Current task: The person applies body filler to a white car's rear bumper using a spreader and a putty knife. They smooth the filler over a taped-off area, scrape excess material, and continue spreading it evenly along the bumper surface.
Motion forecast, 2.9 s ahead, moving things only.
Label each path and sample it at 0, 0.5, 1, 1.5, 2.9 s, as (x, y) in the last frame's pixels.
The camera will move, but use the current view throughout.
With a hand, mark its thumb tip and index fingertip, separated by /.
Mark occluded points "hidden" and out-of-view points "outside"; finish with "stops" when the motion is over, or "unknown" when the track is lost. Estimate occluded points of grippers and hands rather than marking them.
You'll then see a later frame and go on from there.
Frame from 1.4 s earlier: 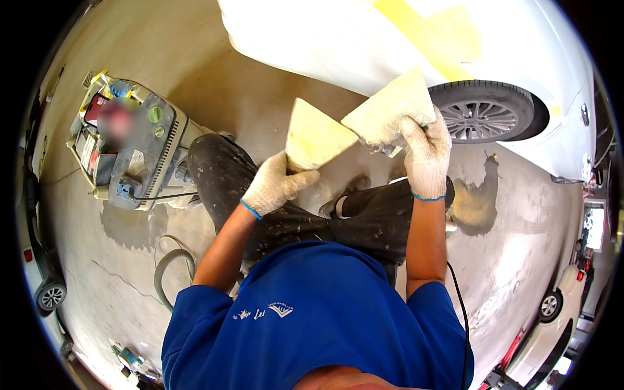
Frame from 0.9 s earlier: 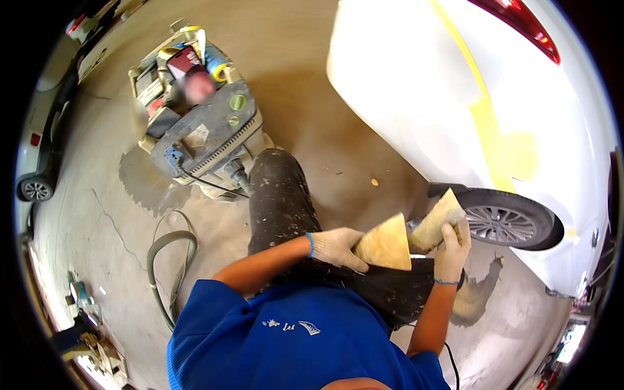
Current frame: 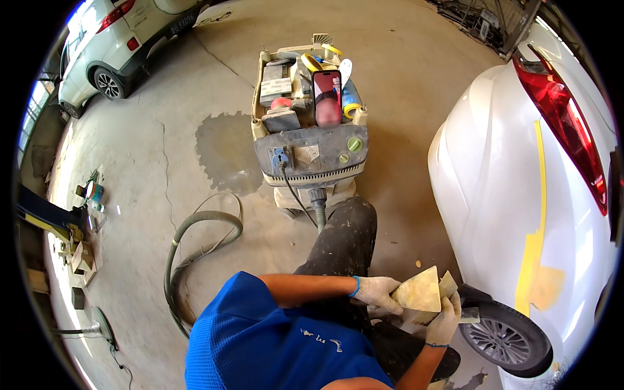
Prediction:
yellow plastic spreader: (419, 292) (418, 297) (419, 305) (427, 342) (431, 305)
wide filler-coated putty knife: (444, 290) (441, 296) (465, 310) (461, 312) (391, 320)
left hand: (400, 313)/(404, 305) (398, 319)/(399, 314) (398, 326)/(405, 313) (403, 355)/(408, 342) (409, 333)/(419, 318)
right hand: (446, 300)/(445, 285) (442, 307)/(444, 291) (475, 310)/(474, 296) (465, 304)/(455, 296) (428, 298)/(420, 287)

